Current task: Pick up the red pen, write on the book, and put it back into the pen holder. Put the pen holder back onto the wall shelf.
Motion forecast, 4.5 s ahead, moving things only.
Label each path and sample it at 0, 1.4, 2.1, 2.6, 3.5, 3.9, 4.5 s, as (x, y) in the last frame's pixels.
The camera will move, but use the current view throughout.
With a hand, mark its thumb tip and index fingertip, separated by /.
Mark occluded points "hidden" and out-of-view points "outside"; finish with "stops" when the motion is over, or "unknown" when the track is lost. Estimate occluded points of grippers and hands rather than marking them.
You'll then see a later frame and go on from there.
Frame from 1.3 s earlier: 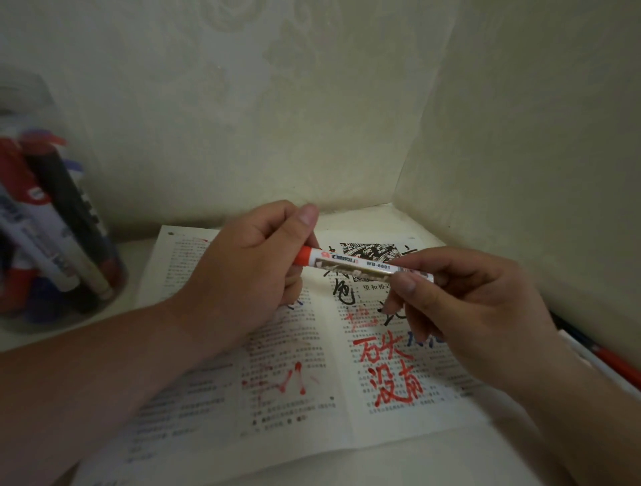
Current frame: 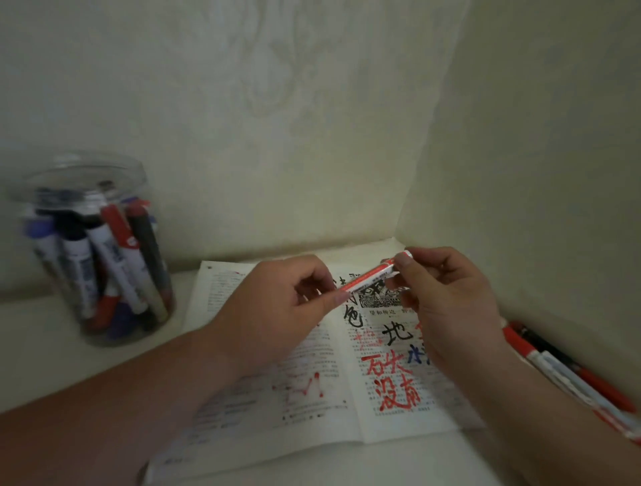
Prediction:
red-capped white marker: (367, 278) (115, 204) hidden hidden hidden hidden hidden
round clear jar of markers: (100, 253) (142, 251) hidden hidden (101, 250) stops
clear rectangular pen holder with hinged lid: hidden hidden hidden outside outside (313, 246) (339, 291)
left hand: (346, 290)/(332, 291) (84, 271)/(30, 218) unknown
right hand: (398, 255)/(402, 254) (81, 133)/(117, 176) unknown

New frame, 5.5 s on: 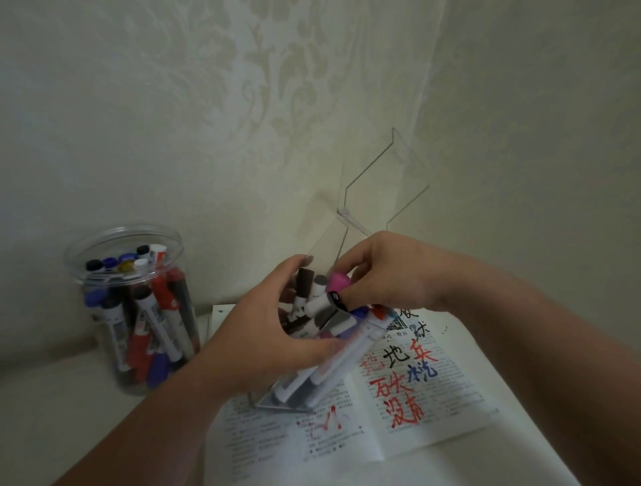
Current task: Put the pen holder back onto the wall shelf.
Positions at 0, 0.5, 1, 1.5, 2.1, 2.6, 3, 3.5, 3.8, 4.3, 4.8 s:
clear rectangular pen holder with hinged lid: (320, 326) (323, 325) (319, 326) (318, 322) (312, 308) (321, 295) (321, 298) (337, 302) (340, 307) (260, 255) hidden
black-capped white marker: hidden hidden hidden hidden (450, 243) (388, 327) (400, 350) stops
red-capped white marker: hidden hidden hidden hidden (443, 233) (384, 320) (391, 339) (391, 339) (391, 339) (391, 339) hidden
slim black and white marker: hidden hidden hidden (330, 262) (449, 219) (384, 310) (370, 315) stops
left hand: (340, 347)/(321, 257) (344, 347)/(318, 256) (345, 342)/(316, 252) (342, 337)/(317, 258) (329, 315)/(286, 244) (329, 331)/(288, 250) (328, 328)/(288, 249) (343, 346)/(308, 251) (347, 339)/(310, 259) (239, 266)/(218, 203) unknown
right hand: (335, 300)/(330, 293) (353, 274)/(351, 286) (305, 275)/(333, 294) (331, 267)/(339, 272) (483, 220)/(463, 218) (394, 318)/(396, 315) (443, 184)/(404, 203) (456, 180)/(380, 157) (365, 248)/(357, 203) (289, 289)/(290, 182) unknown

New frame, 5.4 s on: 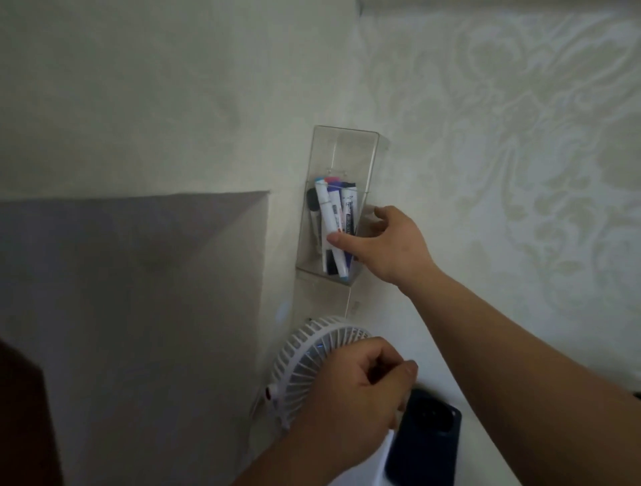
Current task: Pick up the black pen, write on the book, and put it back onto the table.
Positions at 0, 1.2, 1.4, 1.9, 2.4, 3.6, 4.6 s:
left hand: (409, 361)/(405, 384) outside outside outside outside outside outside
right hand: (327, 236)/(372, 207) outside outside outside outside outside outside

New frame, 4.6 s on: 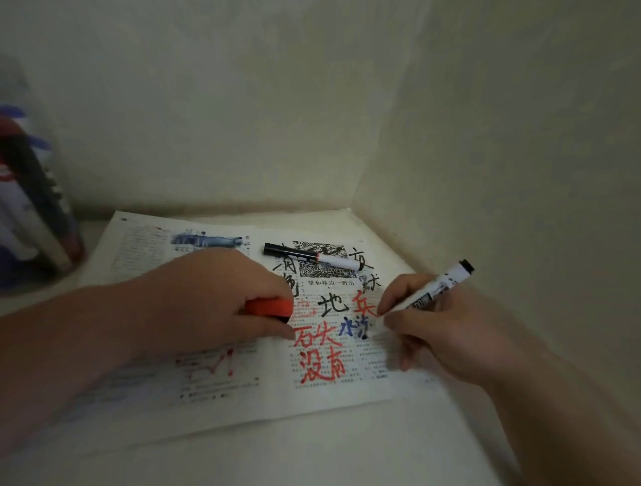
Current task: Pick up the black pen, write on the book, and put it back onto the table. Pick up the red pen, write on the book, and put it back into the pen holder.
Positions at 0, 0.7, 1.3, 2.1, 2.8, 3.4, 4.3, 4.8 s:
black-capped white marker: (426, 293) (417, 318) (426, 309) (429, 314) (417, 300) (369, 305) (334, 316) (452, 334)
red-capped white marker: (265, 308) (268, 300) (265, 296) (264, 298) (272, 309) (274, 303) (265, 311) (292, 262)
left hand: (304, 329)/(280, 313) (304, 320)/(302, 303) (298, 308)/(305, 293) (305, 311)/(303, 303) (316, 321)/(307, 311) (315, 305)/(313, 301) (307, 307)/(287, 311) (310, 270)/(309, 274)
right hand: (376, 325)/(380, 321) (375, 337)/(381, 337) (385, 324)/(389, 326) (390, 335)/(396, 334) (381, 313)/(381, 299) (361, 318)/(370, 304) (339, 315)/(337, 328) (449, 331)/(472, 347)

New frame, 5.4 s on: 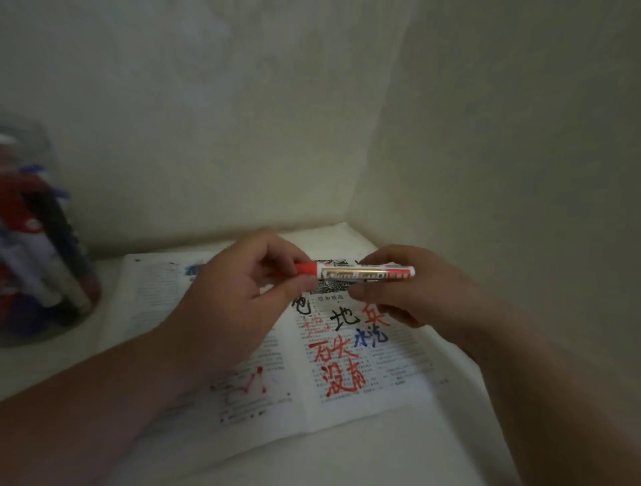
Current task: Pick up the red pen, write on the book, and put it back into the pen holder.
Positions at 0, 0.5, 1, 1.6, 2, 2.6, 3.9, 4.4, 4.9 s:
red-capped white marker: (351, 272) (351, 294) (424, 271) (429, 311) (422, 314) (431, 315) (373, 309) (351, 320) (333, 296)
left hand: (320, 281)/(300, 268) (335, 305)/(358, 292) (308, 303)/(328, 287) (325, 322)/(329, 318) (317, 324)/(327, 323) (329, 329)/(322, 320) (341, 317)/(341, 312) (323, 288)/(271, 322) (330, 302)/(298, 301)
right hand: (346, 294)/(355, 274) (338, 270)/(334, 296) (410, 278)/(387, 273) (387, 335)/(393, 333) (381, 335)/(392, 336) (396, 344)/(400, 342) (382, 320)/(366, 305) (366, 319)/(365, 323) (369, 289)/(375, 297)

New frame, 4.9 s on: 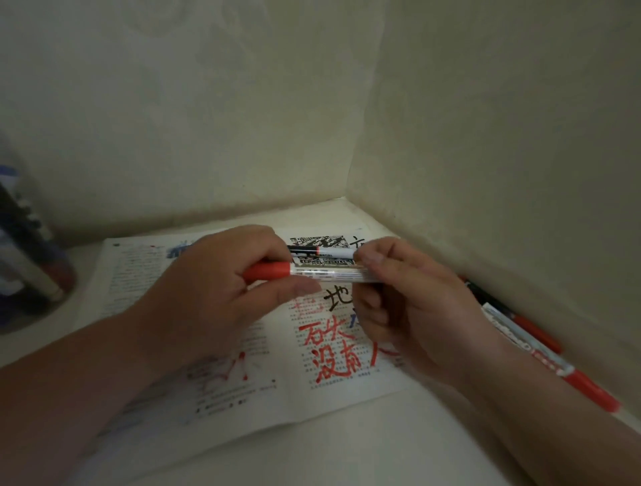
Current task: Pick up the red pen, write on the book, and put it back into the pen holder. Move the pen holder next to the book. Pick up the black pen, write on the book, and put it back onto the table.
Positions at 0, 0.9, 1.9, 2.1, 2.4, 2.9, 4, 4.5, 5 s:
round clear jar of markers: (26, 246) (26, 246) outside (2, 216) (293, 152) (278, 201) (282, 218) (279, 212) (201, 169)
red-capped white marker: (319, 273) outside hidden hidden hidden hidden hidden hidden hidden
left hand: (313, 279)/(279, 280) (189, 217)/(203, 203) unknown
right hand: (360, 263)/(368, 272) outside outside outside (303, 13)/(287, 50) (345, 100)/(343, 73) (355, 148)/(352, 114) (310, 184)/(371, 127) (107, 145)/(194, 37)

